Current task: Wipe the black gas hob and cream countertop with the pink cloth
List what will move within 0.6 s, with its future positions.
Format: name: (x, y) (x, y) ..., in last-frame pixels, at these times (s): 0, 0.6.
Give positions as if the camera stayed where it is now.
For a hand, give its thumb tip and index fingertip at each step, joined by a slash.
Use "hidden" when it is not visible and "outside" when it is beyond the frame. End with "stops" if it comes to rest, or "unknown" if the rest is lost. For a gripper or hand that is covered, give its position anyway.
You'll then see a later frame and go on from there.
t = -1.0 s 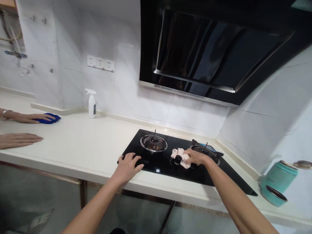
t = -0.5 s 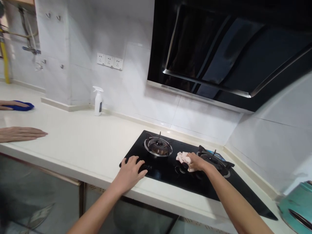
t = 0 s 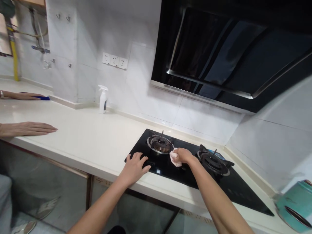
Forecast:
pink cloth: (175, 158) (163, 162)
right hand: (173, 160)/(175, 157) (158, 171)/(160, 167)

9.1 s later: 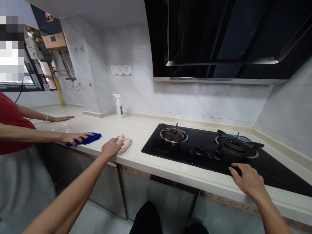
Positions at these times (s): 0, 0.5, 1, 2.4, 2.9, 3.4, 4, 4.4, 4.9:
pink cloth: (122, 144) (187, 167) (224, 182) (193, 172) (198, 175) stops
left hand: (122, 142)/(119, 142) (198, 178)/(191, 166) (232, 203)/(230, 184) (193, 184)/(191, 171) (203, 179)/(199, 167) (203, 179)/(200, 167) (202, 178)/(199, 167) (203, 177)/(199, 166) (201, 176)/(198, 164)
right hand: (232, 167)/(232, 166) (232, 165)/(231, 166) (238, 165)/(234, 167) (236, 163)/(233, 165) outside outside outside outside unknown

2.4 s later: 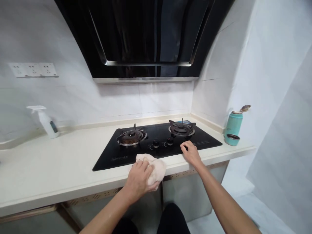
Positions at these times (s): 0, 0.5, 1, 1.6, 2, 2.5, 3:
teal cup with steel interior: (232, 140) (232, 140) (232, 141) (232, 142) (225, 155) (247, 198) hidden
left hand: (154, 181)/(151, 169) (160, 172)/(156, 163) (160, 172)/(156, 162) (159, 172)/(156, 162) (160, 171)/(156, 162) stops
right hand: (182, 145)/(181, 148) (228, 142)/(243, 142) (226, 140)/(238, 139) (228, 145)/(235, 137) (225, 164)/(224, 144) (257, 200)/(244, 192) unknown

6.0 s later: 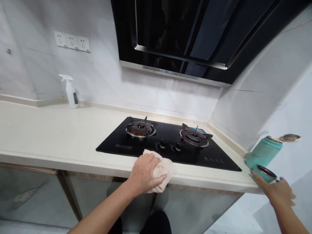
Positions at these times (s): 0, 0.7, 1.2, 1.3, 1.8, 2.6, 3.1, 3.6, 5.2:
pink cloth: (160, 171) (154, 169) (157, 157) (157, 159) (208, 161) (217, 168) (127, 165) (179, 178) hidden
left hand: (165, 175)/(160, 165) (144, 177)/(144, 157) (117, 151)/(116, 147) (117, 152)/(116, 147) (117, 152)/(116, 147) (118, 151)/(117, 147) (116, 150)/(116, 148) stops

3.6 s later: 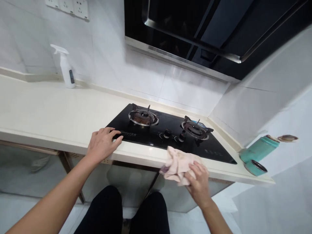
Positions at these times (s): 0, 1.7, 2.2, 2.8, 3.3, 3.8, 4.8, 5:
pink cloth: (180, 166) hidden hidden (205, 148) (193, 154) (145, 137) (149, 143) (140, 132)
left hand: (121, 137)/(120, 134) (120, 138)/(121, 136) (120, 138)/(120, 136) (120, 138)/(120, 135) (119, 137)/(120, 135) (116, 136)/(118, 134) (151, 145)/(150, 138) (140, 129)/(140, 125)

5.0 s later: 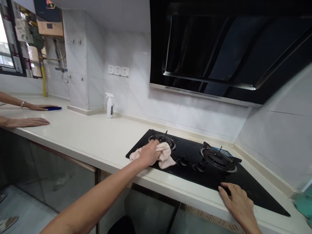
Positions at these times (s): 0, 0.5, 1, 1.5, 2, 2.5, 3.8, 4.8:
pink cloth: (160, 155) (162, 158) (186, 156) (191, 146) (190, 149) (188, 154) (153, 155) (153, 155)
left hand: (160, 152)/(160, 148) (178, 161)/(178, 155) (195, 154)/(190, 149) (197, 148)/(196, 145) unknown
right hand: (221, 187)/(221, 186) (221, 191)/(221, 187) (221, 190)/(222, 188) (222, 195)/(223, 190) (222, 189)/(222, 187) (221, 189)/(221, 187) (203, 181)/(202, 186) (49, 227)/(56, 231)

